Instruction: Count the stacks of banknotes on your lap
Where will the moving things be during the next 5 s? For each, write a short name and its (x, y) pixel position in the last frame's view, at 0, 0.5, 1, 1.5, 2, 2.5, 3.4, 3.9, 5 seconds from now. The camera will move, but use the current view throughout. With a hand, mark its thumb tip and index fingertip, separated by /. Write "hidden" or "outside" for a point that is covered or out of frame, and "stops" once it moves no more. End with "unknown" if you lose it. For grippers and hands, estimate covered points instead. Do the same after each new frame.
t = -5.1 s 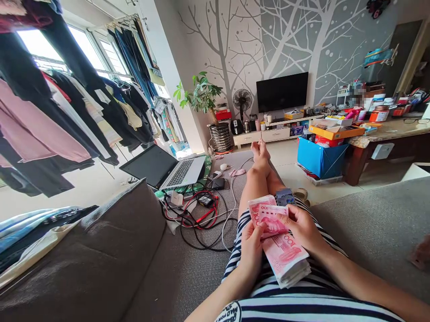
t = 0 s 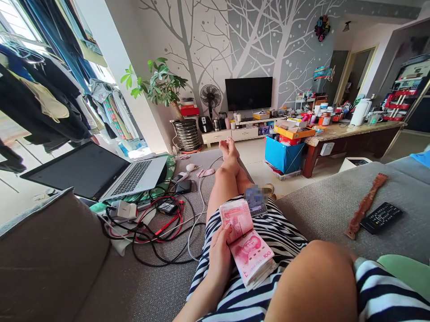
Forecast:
left hand: (231, 225)/(233, 223) (232, 225)/(233, 223) (230, 225)/(234, 221) (234, 228)/(238, 224) (227, 230)/(232, 234) (228, 231)/(230, 231) (229, 231)/(231, 232) (233, 232)/(234, 231) (232, 231)/(235, 230)

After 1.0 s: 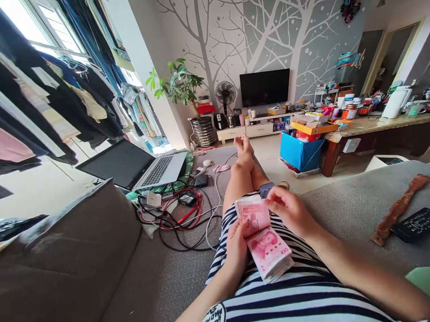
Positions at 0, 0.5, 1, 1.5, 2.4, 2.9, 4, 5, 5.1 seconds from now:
left hand: (246, 218)/(249, 214) (250, 221)/(253, 218) (243, 223)/(247, 227) (244, 224)/(246, 223) (245, 224)/(247, 225) (249, 225)/(250, 224) stops

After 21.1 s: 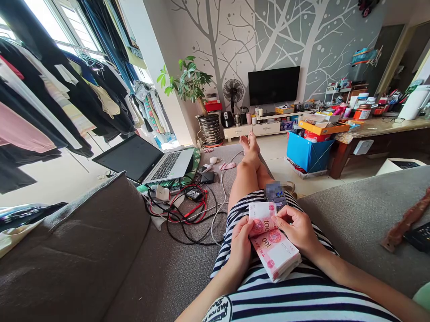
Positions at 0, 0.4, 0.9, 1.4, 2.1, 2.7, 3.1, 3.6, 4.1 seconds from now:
stack of pink banknotes: (271, 241) (271, 242) (271, 242) (271, 248) (269, 235) (266, 211) (258, 210) (252, 211) (255, 216)
right hand: (273, 218)/(278, 224) (274, 216)/(278, 219) (275, 217)/(278, 224) (279, 225)/(274, 232) (274, 228)/(266, 224) (265, 229)/(263, 204) (267, 223)/(261, 208) (264, 219)/(261, 220) (264, 219)/(258, 217)

